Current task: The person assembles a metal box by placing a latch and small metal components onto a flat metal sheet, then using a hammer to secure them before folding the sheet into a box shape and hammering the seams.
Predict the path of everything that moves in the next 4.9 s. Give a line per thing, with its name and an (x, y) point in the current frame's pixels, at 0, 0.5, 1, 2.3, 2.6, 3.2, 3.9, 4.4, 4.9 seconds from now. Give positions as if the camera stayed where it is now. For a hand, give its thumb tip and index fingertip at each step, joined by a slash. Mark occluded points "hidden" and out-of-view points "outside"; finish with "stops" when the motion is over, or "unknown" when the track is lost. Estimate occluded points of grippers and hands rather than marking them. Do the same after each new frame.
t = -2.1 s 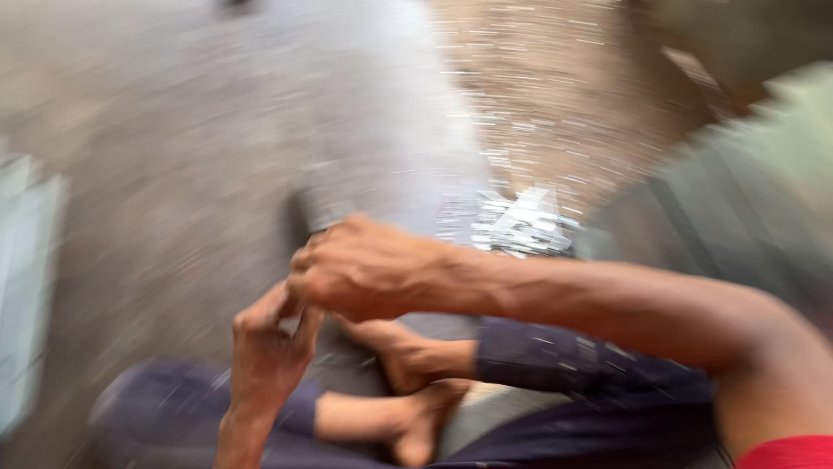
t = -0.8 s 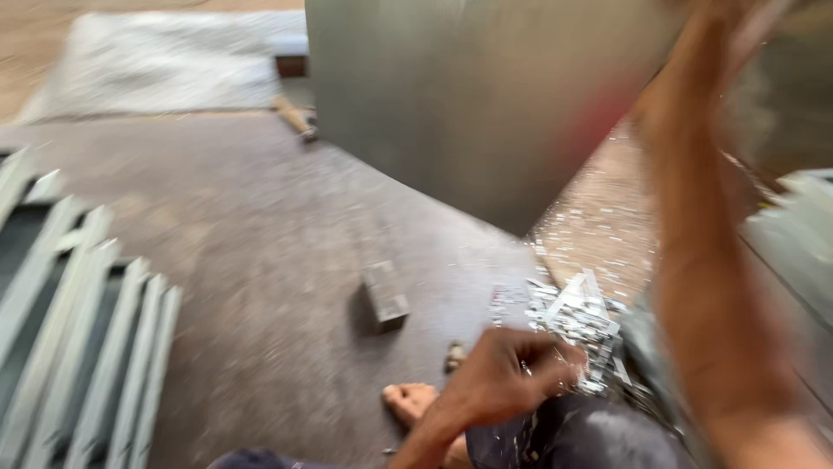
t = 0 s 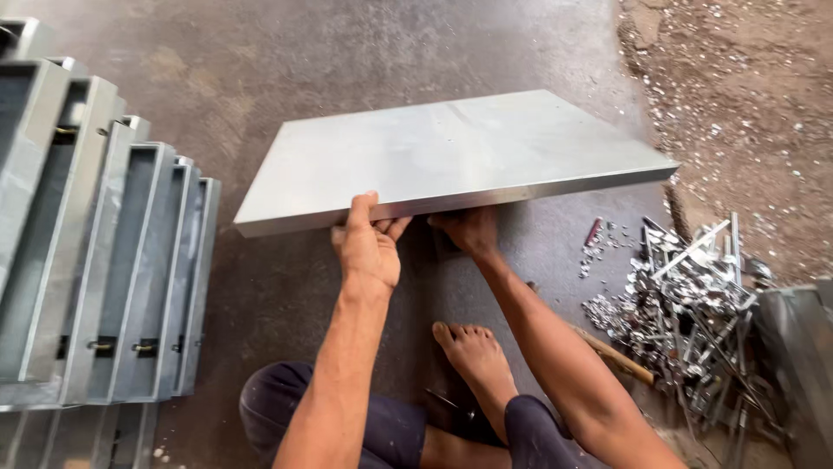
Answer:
galvanized metal sheet panel: (442, 156) (422, 194) (427, 222) (423, 214) stops
rectangular iron block: (453, 240) (439, 294) hidden hidden hidden hidden hidden hidden hidden
small metal guide bracket: hidden hidden hidden hidden hidden hidden (547, 312) (467, 269) (455, 279)
small metal guide bracket: hidden hidden hidden hidden hidden hidden (557, 308) (473, 268) (422, 239)
small metal latch staple: hidden hidden hidden hidden hidden hidden (635, 278) (542, 256) (441, 204)
left hand: (370, 196)/(371, 191) (351, 262)/(355, 253) (375, 314)/(371, 313) (613, 314)/(609, 312) (606, 305)/(606, 300) (608, 296)/(604, 285) (555, 303)/(558, 294) (458, 270)/(477, 243) (538, 281)/(524, 268)
right hand: (431, 222)/(448, 195) (464, 315)/(480, 263) (550, 306)/(546, 315) (640, 280)/(633, 258) (647, 283)/(639, 274) (626, 286)/(627, 279) (571, 345)/(574, 324) (670, 285)/(671, 282) (623, 290)/(630, 296)

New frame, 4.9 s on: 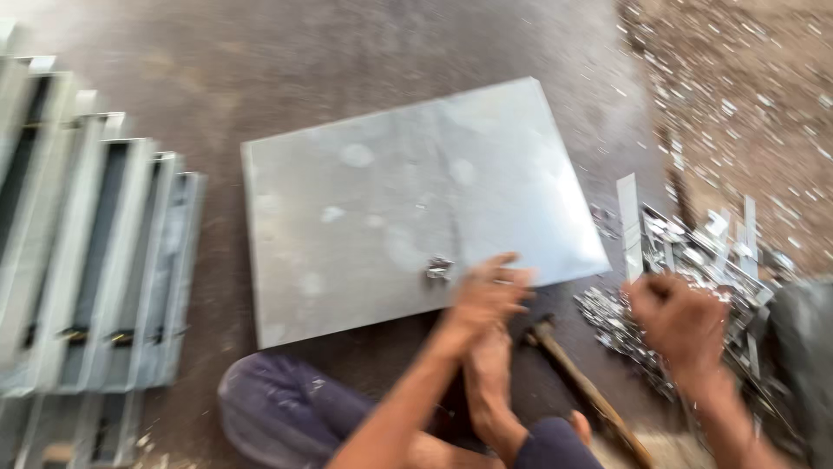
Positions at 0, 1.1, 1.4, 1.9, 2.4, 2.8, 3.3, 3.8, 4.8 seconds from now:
latch bolt rod with hasp: (634, 248) (531, 248) (514, 239) (520, 235) (486, 281) (454, 349) (460, 307) (443, 252) (429, 266)
small metal guide bracket: (439, 270) (410, 251) (408, 252) (417, 239) (469, 286) (452, 361) (447, 316) (420, 253) (431, 282)
small metal guide bracket: (439, 270) (439, 270) (439, 270) (439, 270) (439, 270) (429, 255) (462, 270) (462, 233) (425, 242)
small metal latch staple: (439, 270) (439, 270) (439, 270) (439, 270) (439, 270) (439, 270) (439, 270) (438, 288) hidden
left hand: (528, 275)/(518, 258) (406, 260)/(400, 244) (389, 257)/(395, 250) (412, 226)/(418, 216) (421, 252)/(427, 237) (420, 252)/(430, 253) (398, 269)/(395, 236) (430, 280)/(424, 264) (412, 286)/(410, 273)
right hand: (630, 286)/(640, 292) (524, 273)/(513, 275) (502, 268)/(494, 262) (511, 261)/(498, 264) (512, 283)/(493, 288) (468, 326)/(477, 349) (484, 301)/(472, 317) (449, 274)/(437, 264) (446, 275)/(432, 253)

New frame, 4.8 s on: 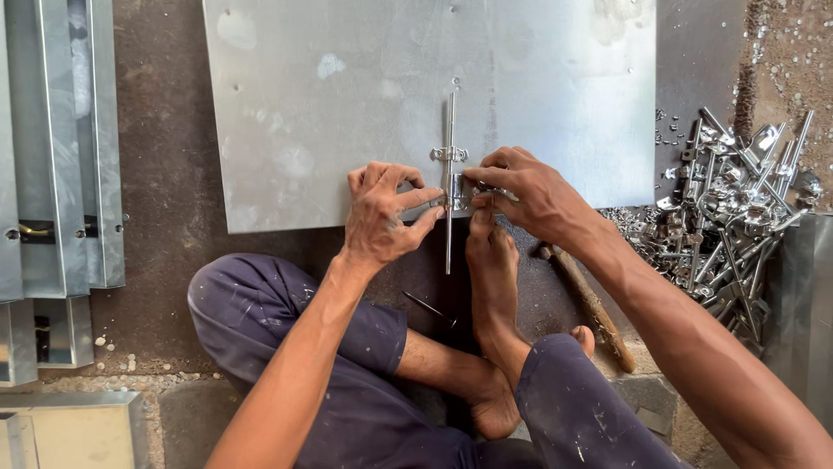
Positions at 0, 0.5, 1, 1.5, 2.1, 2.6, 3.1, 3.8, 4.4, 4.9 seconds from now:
galvanized metal sheet panel: (432, 78) (432, 78) (432, 78) (437, 88) (453, 72) (450, 93) (438, 104) stops
latch bolt rod with hasp: (450, 184) (448, 185) (466, 198) (466, 198) (466, 198) (466, 198) (466, 198) (466, 198) (459, 202) (460, 202)
small metal guide bracket: (452, 203) (450, 203) (464, 216) stops
small metal guide bracket: (449, 154) (447, 155) (459, 124) (459, 124) (459, 124) (459, 124) (459, 124) (459, 124) (452, 129) (452, 130)
short red pencil: hidden hidden hidden hidden hidden hidden hidden hidden (493, 220) (496, 192)
left hand: (439, 214)/(439, 197) (451, 159)/(432, 148) (386, 128)/(359, 86) (300, 150)/(243, 123) (307, 146)/(253, 133) (316, 147)/(256, 132) (318, 159)/(284, 129) (485, 202)/(468, 100) (456, 211)/(451, 112) (462, 216)/(448, 109)
right hand: (483, 202)/(465, 173) (488, 201)/(463, 173) (630, 226)/(628, 221) (626, 376)/(643, 354) (620, 251)/(640, 219) (633, 203)/(646, 176) (697, 228)/(678, 204) (719, 112)/(714, 108) (486, 225)/(486, 208) (486, 226)/(488, 197)

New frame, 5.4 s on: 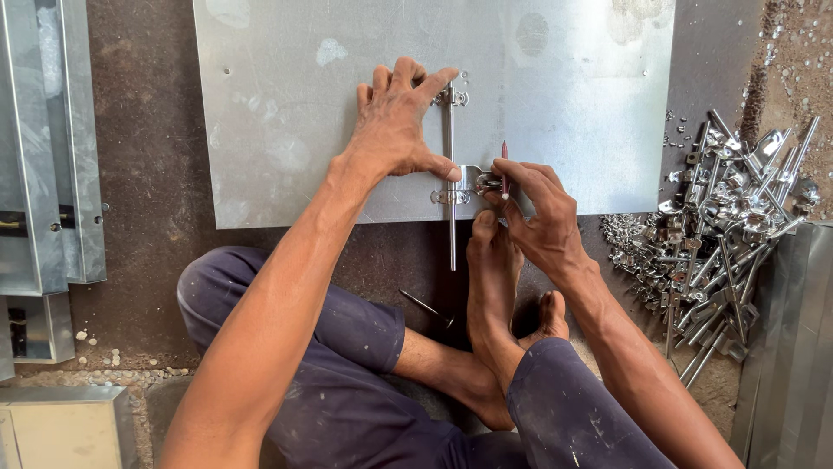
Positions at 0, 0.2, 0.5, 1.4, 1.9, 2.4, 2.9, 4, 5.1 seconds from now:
short red pencil: (504, 169) (505, 169) (505, 170) (469, 200) (442, 198) (466, 84) (452, 86) (514, 199) (514, 187)
left hand: (454, 190)/(454, 76) (454, 185)/(455, 75) (454, 186)/(454, 76) (453, 185)/(454, 73) (452, 182)/(454, 73) (453, 181)/(456, 70) (455, 181)/(454, 67) (458, 173)/(440, 103) (484, 190)/(486, 168)
right hand: (490, 199)/(497, 162) (491, 196)/(498, 161) (495, 196)/(500, 161) (473, 208)/(472, 190) (447, 211)/(441, 191) (481, 83)/(480, 74) (467, 87)/(466, 77) (527, 180)/(509, 184) (502, 196)/(507, 178)

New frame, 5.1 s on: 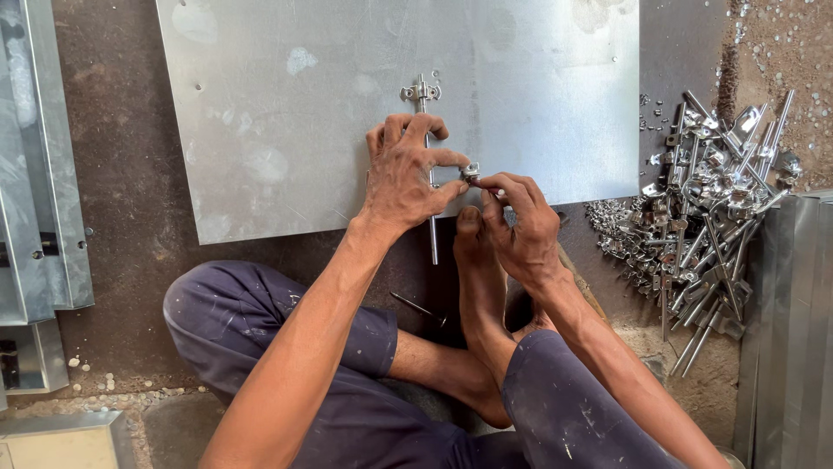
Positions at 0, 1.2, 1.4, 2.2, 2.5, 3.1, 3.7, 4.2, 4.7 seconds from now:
galvanized metal sheet panel: (406, 78) (406, 78) (406, 78) (419, 65) (432, 42) (447, 70) (435, 82) stops
wooden-handled hammer: (579, 280) (579, 280) (579, 280) (579, 280) (579, 280) (579, 280) (579, 280) (600, 308) (556, 293)
latch bolt rod with hasp: (429, 176) (424, 180) (418, 280) (423, 350) stops
small metal guide bracket: (422, 92) (454, 110) (458, 248) (449, 250) (449, 250) hidden hidden hidden hidden
small metal latch staple: (470, 173) (477, 164) (466, 177) (544, 271) stops
short red pencil: (489, 188) (571, 279) (583, 292) stops
steel nail punch: (416, 306) (416, 306) (416, 306) (416, 306) (416, 306) (416, 306) (424, 249) (431, 190) (438, 196)
left hand: (466, 192)/(466, 171) (438, 162)/(453, 105) (403, 272)/(442, 240) (316, 191)/(341, 204) (324, 160)/(347, 182) (355, 212)/(359, 218) (409, 314)/(405, 284) (438, 192)/(438, 182) (439, 196)/(444, 178)
right hand: (484, 197)/(487, 179) (511, 205)/(519, 199) (502, 193)/(505, 179) (593, 205)/(571, 212) (635, 156)/(627, 176) (612, 212)/(607, 211) (569, 287)/(590, 267) (605, 373)/(607, 325) (577, 341)/(570, 298)

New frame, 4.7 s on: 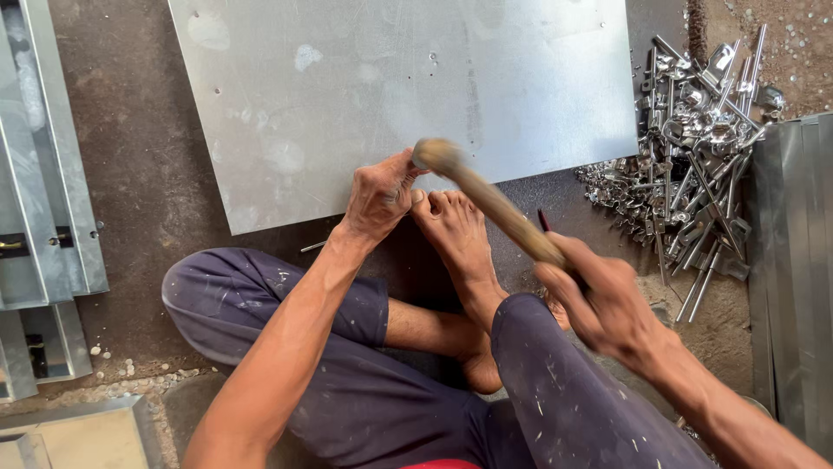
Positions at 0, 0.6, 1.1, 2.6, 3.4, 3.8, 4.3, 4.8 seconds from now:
galvanized metal sheet panel: (404, 59) (404, 59) (404, 59) (404, 59) (404, 59) (413, 80) (384, 77) (384, 77)
wooden-handled hammer: (505, 215) (539, 210) (530, 218) (580, 209) (558, 213) (674, 95) (473, 156) (557, 88)
steel nail punch: (416, 167) (435, 158) (437, 161) (469, 121) (491, 157) (230, 175) (249, 72) (397, 91)
left hand: (418, 167)/(420, 150) (440, 164)/(435, 154) (445, 162)/(448, 150) (486, 136)/(491, 125) (477, 153)/(486, 146) (194, 152)/(180, 142) (283, 88)/(284, 77) (399, 99)/(396, 91)
right hand: (545, 272)/(539, 239) (565, 272)/(565, 240) (562, 277)/(559, 244) (591, 270)/(590, 248) (588, 267)/(581, 255) (608, 153)/(642, 159) (491, 210)/(497, 182) (549, 170)/(557, 147)

